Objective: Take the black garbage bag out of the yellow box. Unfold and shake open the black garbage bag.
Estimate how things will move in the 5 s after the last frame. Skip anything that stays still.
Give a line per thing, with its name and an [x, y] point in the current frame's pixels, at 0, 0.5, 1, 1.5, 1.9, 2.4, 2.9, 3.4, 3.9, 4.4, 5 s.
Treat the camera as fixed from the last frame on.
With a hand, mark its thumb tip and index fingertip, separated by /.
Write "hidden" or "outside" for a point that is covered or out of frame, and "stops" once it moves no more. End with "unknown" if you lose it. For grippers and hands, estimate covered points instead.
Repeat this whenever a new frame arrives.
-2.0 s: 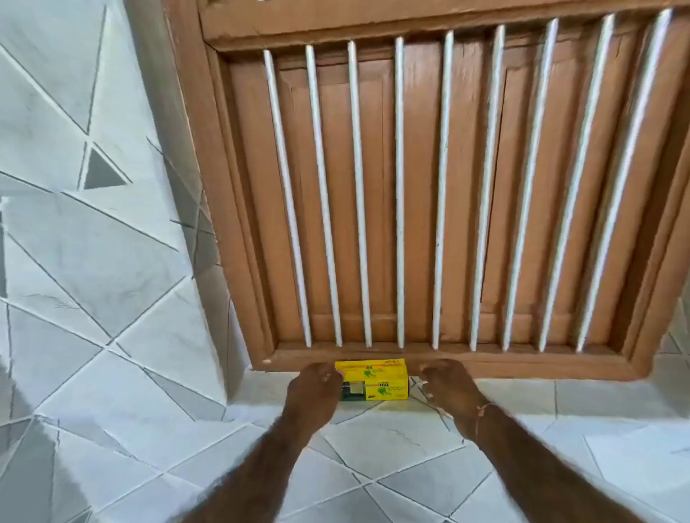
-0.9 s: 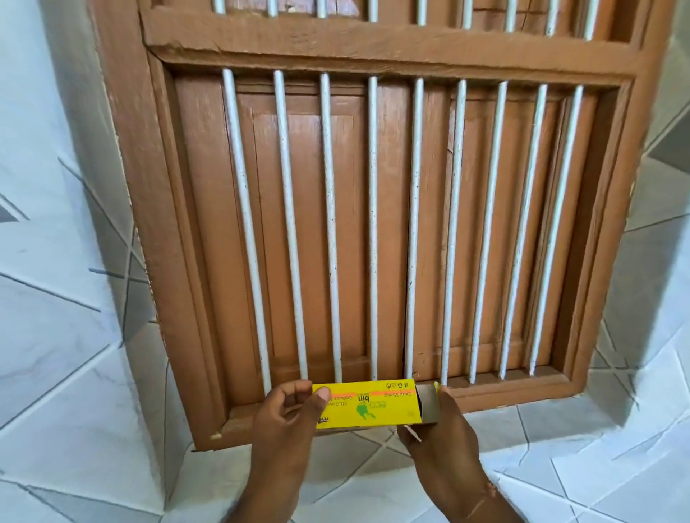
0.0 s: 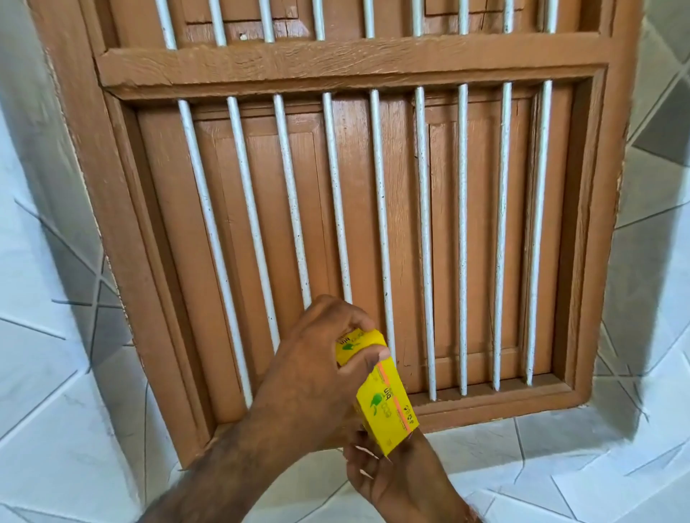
yellow cardboard box: [381, 394] [333, 377] [299, 464] [266, 458] stops
roll of black garbage bags: hidden [372, 449] [424, 434] [368, 460] [369, 466] [398, 464] [414, 459] [448, 437] [475, 425] [408, 435] [411, 430]
black garbage bag: hidden hidden hidden hidden [344, 474] [343, 466] [331, 453] [328, 437] [330, 426] [329, 499] [318, 468]
left hand: [387, 346]/[376, 329] [336, 321]/[327, 312] [268, 437]/[266, 449] [363, 446]/[365, 445] [347, 437]/[364, 441] [311, 442]/[325, 433] [261, 439]/[279, 427] [216, 424]/[229, 417] [189, 425]/[199, 421] [374, 401]/[381, 413] [317, 402]/[316, 417]
right hand: [391, 409]/[353, 433] [366, 425]/[342, 442] [444, 430]/[431, 420] [375, 458]/[385, 447] [354, 468]/[344, 450] [371, 474]/[358, 446] [391, 458]/[377, 430] [416, 434]/[404, 410] [448, 404]/[436, 393] [386, 378]/[363, 395] [380, 414]/[371, 397]

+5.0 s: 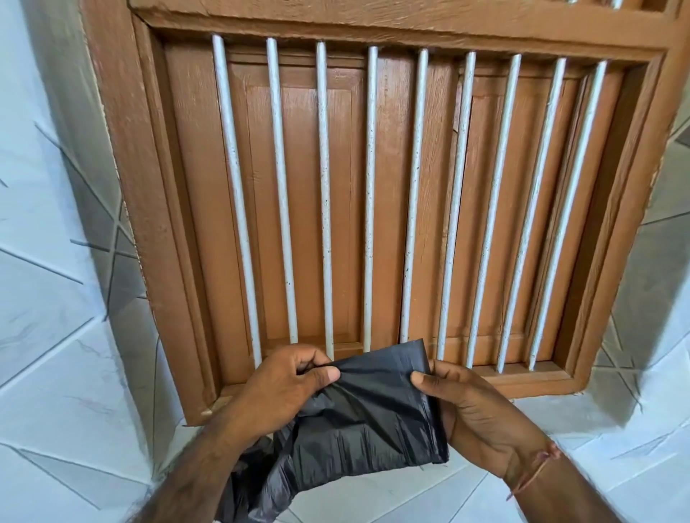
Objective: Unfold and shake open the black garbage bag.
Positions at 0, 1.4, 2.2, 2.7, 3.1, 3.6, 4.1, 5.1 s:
yellow cardboard box: [296, 417] [296, 417] [296, 417] [296, 417] [359, 425] [381, 406] [376, 396] [369, 391]
roll of black garbage bags: [433, 401] [437, 402] [413, 393] [472, 386] [420, 373] [423, 352] [392, 369] hidden
black garbage bag: [340, 431] [385, 459] [377, 458] [278, 511] [308, 484] [330, 480] [329, 485] [329, 477]
left hand: [340, 369]/[338, 383] [408, 375]/[403, 391] [383, 373]/[387, 389] [305, 454]/[307, 444] [350, 428]/[375, 403] [366, 424]/[382, 366] [375, 412]/[379, 349] [368, 408]/[377, 362]
right hand: [406, 384]/[392, 368] [413, 360]/[402, 365] [399, 353]/[384, 361] [472, 351]/[465, 353] [442, 359]/[437, 363] [449, 345]/[444, 345] [399, 361]/[400, 366] [408, 365]/[402, 367]

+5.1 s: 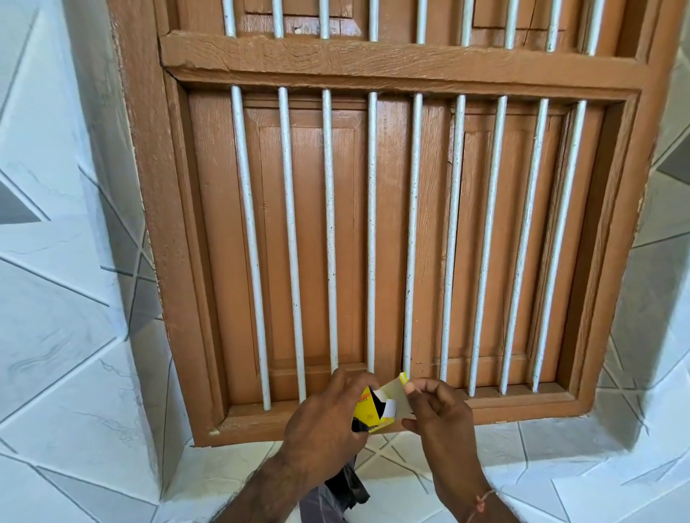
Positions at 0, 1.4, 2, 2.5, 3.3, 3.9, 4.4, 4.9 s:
yellow cardboard box: [372, 409] [378, 439] stops
black garbage bag: [334, 496] [315, 488] [299, 445] [226, 522] hidden hidden hidden hidden
left hand: [371, 427]/[379, 381] [349, 401]/[340, 397] [275, 336]/[284, 343] [178, 315]/[173, 314] unknown
right hand: [410, 385]/[404, 386] [412, 422]/[418, 429] outside/[285, 491] outside unknown

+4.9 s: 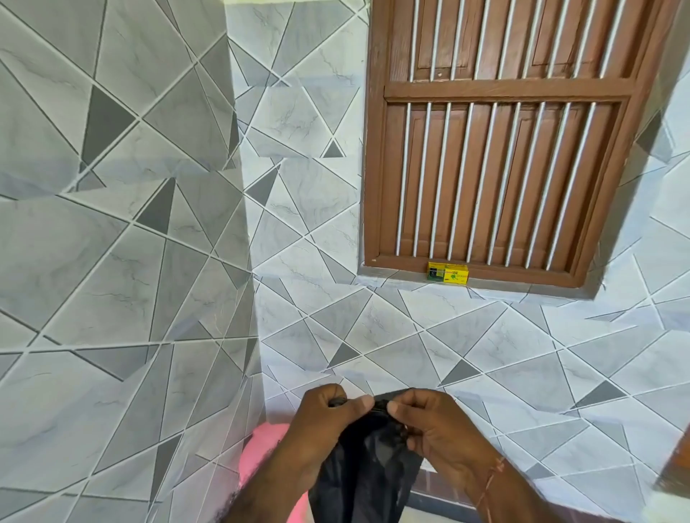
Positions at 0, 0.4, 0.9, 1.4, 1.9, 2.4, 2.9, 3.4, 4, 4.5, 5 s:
black garbage bag: [367, 464] [370, 466] [364, 451] [345, 462] [368, 464] [370, 437] [384, 448] [391, 446] [394, 435] [406, 215] [389, 505]
left hand: [378, 400]/[352, 409] [338, 405]/[351, 390] [372, 401]/[361, 411] [314, 408]/[323, 393] [295, 417]/[300, 424] [339, 418]/[337, 394] [312, 408]/[324, 410] [291, 447]/[292, 437] [279, 428]/[284, 421] unknown
right hand: [385, 409]/[386, 410] [398, 436]/[399, 444] [369, 433]/[391, 430] [417, 446]/[432, 433] [394, 411]/[385, 395] [389, 408]/[392, 409] [446, 434]/[431, 408] [482, 436]/[474, 424] [497, 423]/[497, 408] [486, 322]/[493, 322] [490, 433]/[508, 435]

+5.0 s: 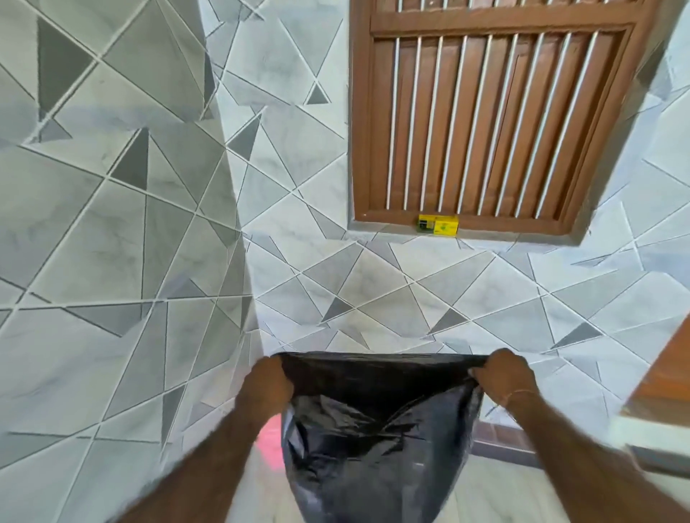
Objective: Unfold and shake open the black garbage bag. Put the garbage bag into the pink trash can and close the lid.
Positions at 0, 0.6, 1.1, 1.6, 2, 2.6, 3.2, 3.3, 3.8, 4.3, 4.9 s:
black garbage bag: [377, 431] [395, 327] [395, 476] [356, 441] [330, 394] [349, 375] [318, 376] [308, 367] [274, 309] [251, 310] [261, 332]
left hand: [286, 378]/[284, 365] [299, 277]/[294, 264] [298, 423]/[298, 419] [265, 381]/[265, 369] [247, 402]/[245, 394] [278, 375]/[270, 362] [256, 393]/[255, 383] [248, 375]/[244, 364] [216, 331]/[211, 314] [202, 333]/[200, 313] [217, 353]/[236, 349]
right hand: [470, 367]/[488, 369] [527, 281]/[521, 271] [488, 420]/[489, 428] [446, 392]/[453, 385] [426, 421]/[428, 412] [417, 357]/[414, 353] [363, 350]/[362, 348] [346, 335]/[347, 339] [322, 296]/[323, 295] [300, 296]/[292, 298] [297, 318]/[297, 314]

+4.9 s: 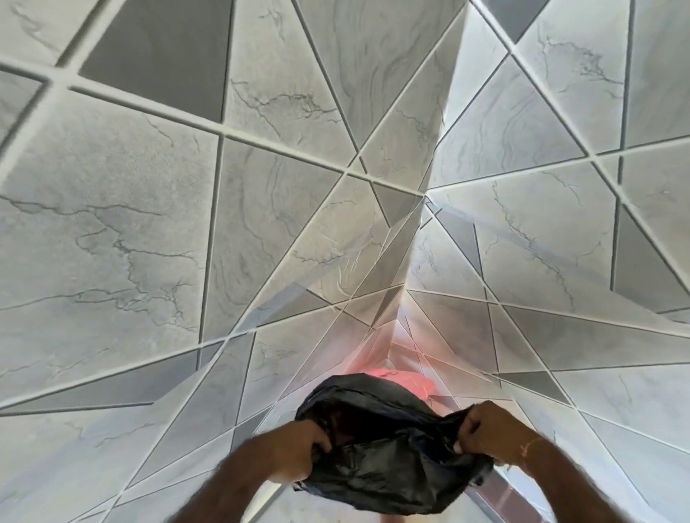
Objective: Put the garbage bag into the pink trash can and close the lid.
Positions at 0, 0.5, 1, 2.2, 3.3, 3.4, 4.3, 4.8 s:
black garbage bag: [386, 444] [394, 440] [399, 427] [392, 451] [386, 435] [387, 433] [385, 440] [384, 444]
left hand: [303, 451]/[335, 447] [330, 446]/[342, 427] [323, 472]/[331, 409] unknown
right hand: [465, 452]/[468, 447] [446, 406]/[436, 396] [469, 434]/[477, 403] [443, 442]/[440, 418] [441, 434]/[441, 419] [443, 433]/[442, 413] [428, 416]/[433, 426] [432, 429]/[427, 436]

